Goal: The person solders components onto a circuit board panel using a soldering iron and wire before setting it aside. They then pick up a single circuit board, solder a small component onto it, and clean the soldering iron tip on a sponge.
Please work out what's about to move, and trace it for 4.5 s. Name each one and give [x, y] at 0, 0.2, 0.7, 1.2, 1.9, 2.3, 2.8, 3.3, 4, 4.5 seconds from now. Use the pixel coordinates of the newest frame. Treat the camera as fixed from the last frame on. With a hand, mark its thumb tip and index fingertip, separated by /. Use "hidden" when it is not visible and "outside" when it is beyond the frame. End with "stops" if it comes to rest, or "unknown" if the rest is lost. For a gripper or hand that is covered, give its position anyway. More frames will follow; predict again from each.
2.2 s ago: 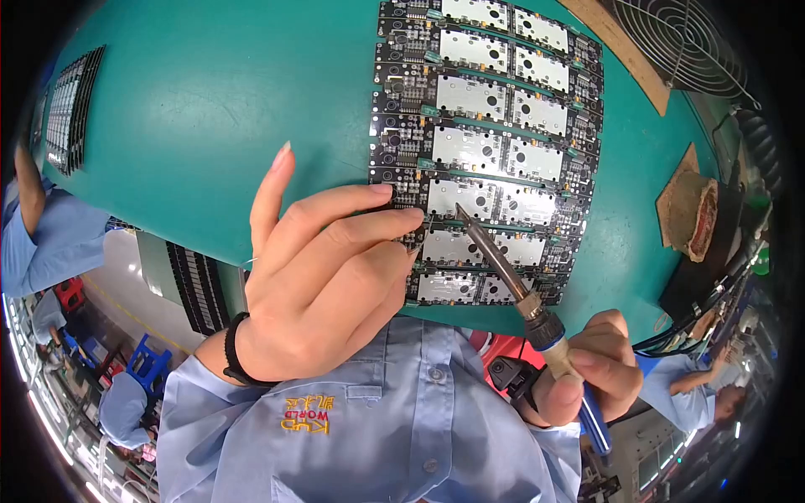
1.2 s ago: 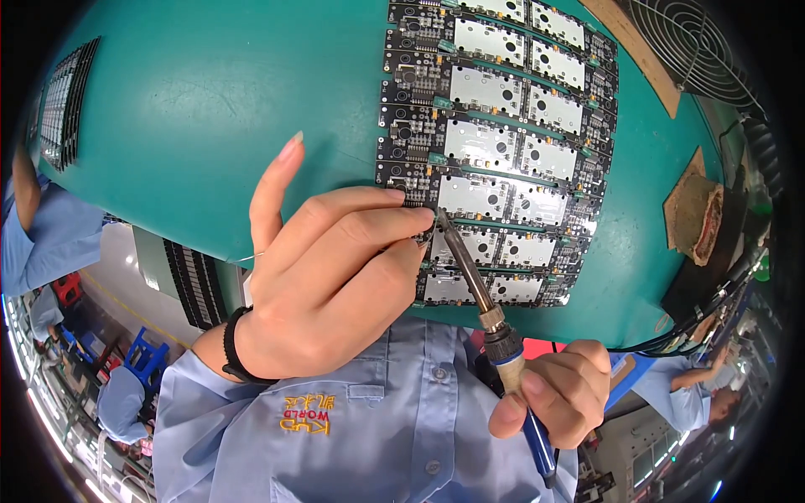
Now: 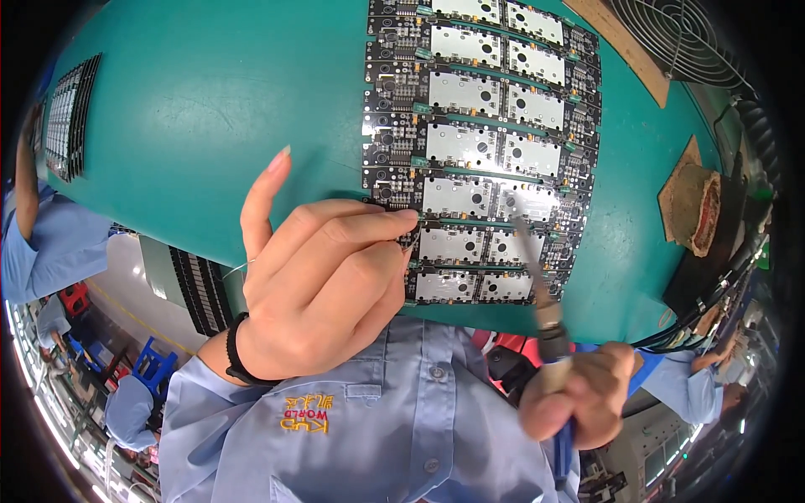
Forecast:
blue-handled soldering iron: [553, 342] [682, 306] [655, 264] [578, 212] [516, 309] [517, 305] [512, 301] [512, 302] [556, 306] [632, 271]
thin silver solder wire: [413, 243] [417, 245] [417, 255] [417, 266] [409, 205] [409, 204] [410, 202] [410, 217] [403, 215] [346, 123]
left hand: [376, 244]/[381, 259] [379, 246]/[388, 260] [388, 274]/[387, 285] [389, 280]/[389, 276] [375, 217]/[368, 237] [372, 210]/[371, 236] [381, 213]/[375, 232] [374, 230]/[367, 249] [365, 225]/[354, 250] [280, 130]/[275, 125]
right hand: [547, 401]/[569, 380] [670, 351]/[676, 337] [594, 343]/[630, 303] [506, 313]/[546, 291] [514, 385]/[534, 330] [523, 366]/[532, 324] [519, 368]/[527, 321] [530, 355]/[525, 321] [566, 378]/[573, 328] [593, 360]/[640, 313]

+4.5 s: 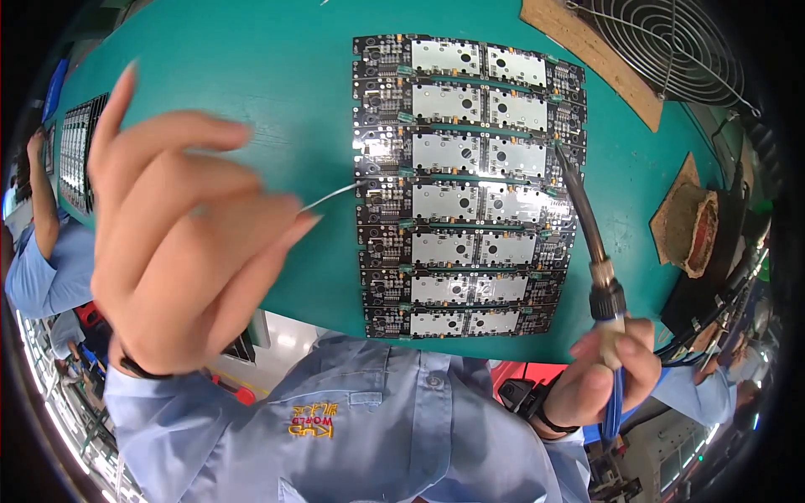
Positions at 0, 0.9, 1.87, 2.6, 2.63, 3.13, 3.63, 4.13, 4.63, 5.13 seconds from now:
blue-handled soldering iron: [608, 302] [601, 262] [492, 421] [583, 395] [598, 392] [523, 313] [509, 317] [499, 312] [494, 316] [485, 319]
thin silver solder wire: [322, 200] [378, 234] hidden [163, 263] [171, 259] [220, 241] [226, 247] stops
left hand: [269, 207]/[262, 213] [345, 257]/[335, 262] unknown
right hand: [566, 387]/[614, 343] [550, 369]/[595, 306] [332, 437]/[410, 444] [459, 453]/[530, 408] [510, 471]/[568, 398] [519, 371]/[546, 341] [509, 370]/[536, 339] [496, 364]/[525, 335] [492, 370]/[517, 339] [489, 378]/[506, 340]

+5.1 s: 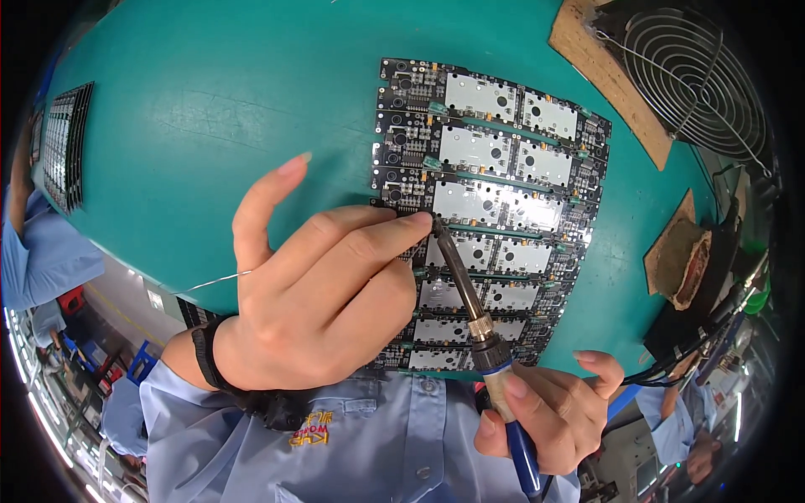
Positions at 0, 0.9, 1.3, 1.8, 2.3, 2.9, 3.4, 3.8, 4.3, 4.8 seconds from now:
blue-handled soldering iron: [491, 353] [665, 343] [668, 342] [537, 334] [525, 317] [508, 321] [505, 322] [548, 334] [560, 326] [581, 299]
thin silver solder wire: [228, 278] [221, 277] [358, 229] [417, 193] [210, 203] [215, 206] [210, 208] [210, 208] [208, 200] [212, 184]
left hand: [375, 263]/[381, 283] [365, 267]/[366, 292] [293, 246]/[294, 262] [367, 204]/[368, 214] [377, 212]/[379, 227] [381, 211]/[392, 218] [381, 216]/[392, 219] [378, 221]/[392, 220] [375, 211]/[390, 217] [372, 199]/[387, 211]
right hand: [490, 407]/[510, 376] [626, 393]/[654, 368] [648, 393]/[675, 363] [550, 408]/[569, 372] [547, 390]/[556, 355] [512, 402]/[544, 360] [509, 400]/[542, 360] [535, 414]/[577, 371] [552, 396]/[593, 373] [606, 387]/[636, 348]

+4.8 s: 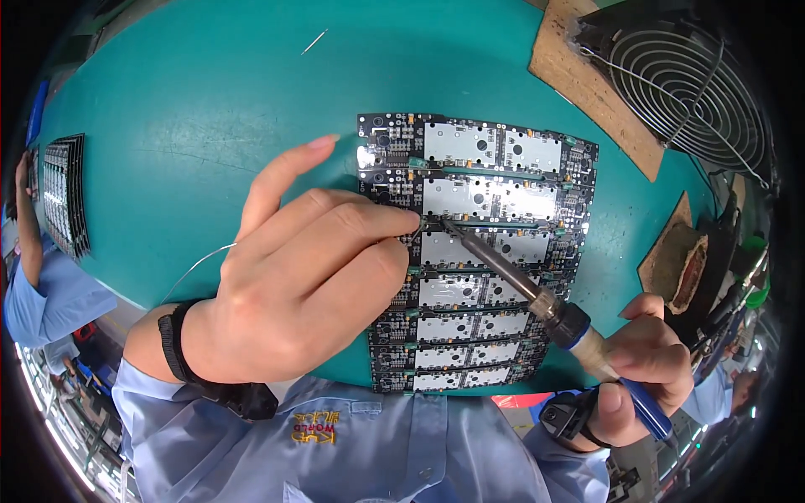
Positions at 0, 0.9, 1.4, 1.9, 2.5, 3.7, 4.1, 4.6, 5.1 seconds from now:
blue-handled soldering iron: [566, 324] [545, 318] [589, 336] [576, 286] [532, 301] [509, 301] [509, 301] [557, 296] [555, 297]
thin silver solder wire: [215, 251] [214, 249] [211, 245] [408, 176] [212, 202] [204, 213] [205, 213] [416, 190] [419, 187]
left hand: [363, 247]/[377, 263] [363, 250]/[381, 265] [356, 252]/[378, 267] [328, 184]/[340, 192] [371, 197]/[383, 208] [370, 196]/[386, 205] stops
right hand: [588, 407]/[620, 367] [558, 403]/[598, 368] [595, 423]/[631, 371] [552, 394]/[596, 349] [538, 374]/[561, 348] [520, 366]/[526, 353] [520, 363]/[527, 353] [547, 372]/[571, 349] [546, 373]/[568, 347]

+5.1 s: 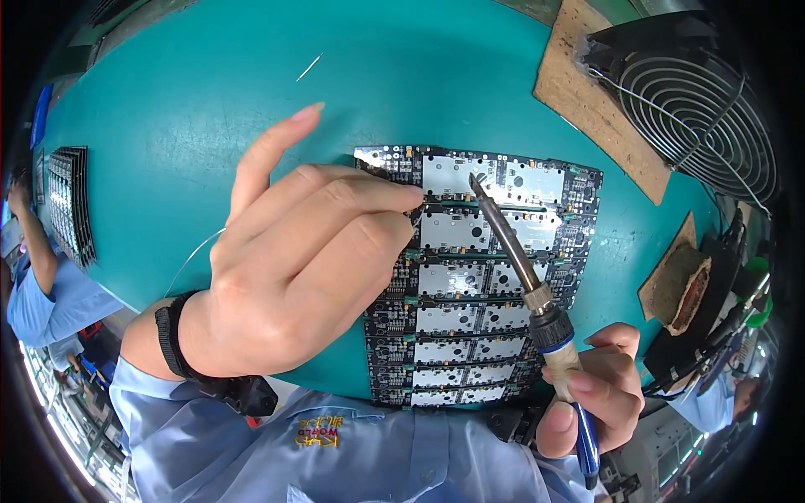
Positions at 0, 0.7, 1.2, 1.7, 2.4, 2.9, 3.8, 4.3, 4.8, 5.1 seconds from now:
black and white circuit board panel: [478, 278] [478, 278] [478, 278] [475, 318] [462, 330] [411, 326] [485, 324] [479, 316] [515, 293] [515, 293]
blue-handled soldering iron: [550, 328] [513, 330] [541, 336] [634, 351] [534, 393] [536, 362] [521, 378] [558, 350] [590, 403] [517, 393]
thin silver solder wire: [418, 219] [421, 211] [407, 216] [391, 197] [175, 240] [184, 329] [201, 317] [321, 371] [303, 396] [292, 411]
left hand: [373, 225]/[387, 235] [373, 226]/[391, 229] [365, 221]/[377, 230] [349, 199]/[358, 203] [341, 213]/[340, 209] [267, 297]/[264, 291] [317, 294]/[303, 291] [308, 369]/[300, 373] [372, 408]/[375, 417] [414, 423]/[421, 434]
right hand: [536, 401]/[559, 379] [511, 397]/[531, 378] [529, 406]/[551, 386] [577, 430]/[607, 398] [494, 416]/[490, 421] [502, 393]/[502, 398] [472, 388]/[476, 401] [513, 370]/[515, 383] [508, 415]/[529, 421] [435, 435]/[459, 447]

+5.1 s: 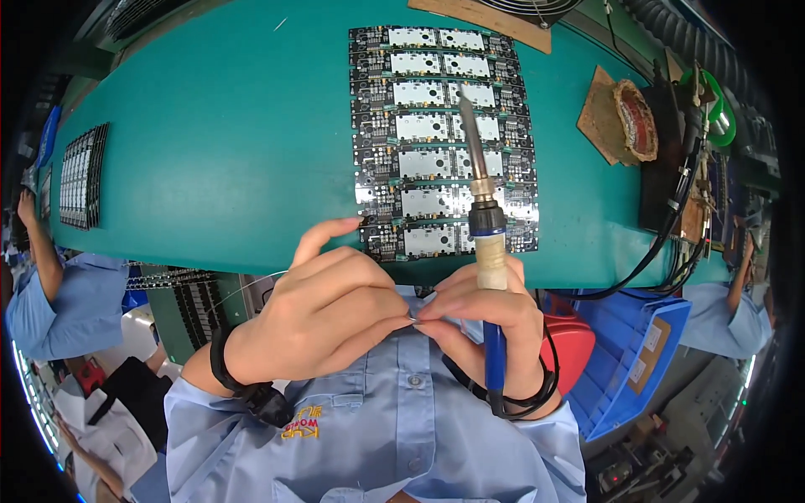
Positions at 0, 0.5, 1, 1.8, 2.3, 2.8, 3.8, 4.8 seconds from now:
blue-handled soldering iron: [487, 220] [565, 292] [481, 351] [463, 345] [461, 344] [460, 344] [639, 186] [587, 243]
thin silver solder wire: [252, 285] [394, 288] [393, 275] [394, 274] [394, 277] [392, 272] [394, 281] [377, 270]
left hand: [393, 315]/[400, 315] [365, 295]/[360, 297] [362, 282]/[362, 299] [361, 285]/[366, 296] [362, 287]/[365, 298] [368, 283]/[365, 293] [363, 295]/[360, 298] [343, 282]/[339, 290]
right hand: [421, 325]/[445, 306] [499, 387]/[531, 354] [486, 391]/[494, 368] [470, 385]/[477, 362] [471, 384]/[476, 363] [472, 383]/[477, 362] [621, 213]/[639, 198] [596, 302]/[602, 263]

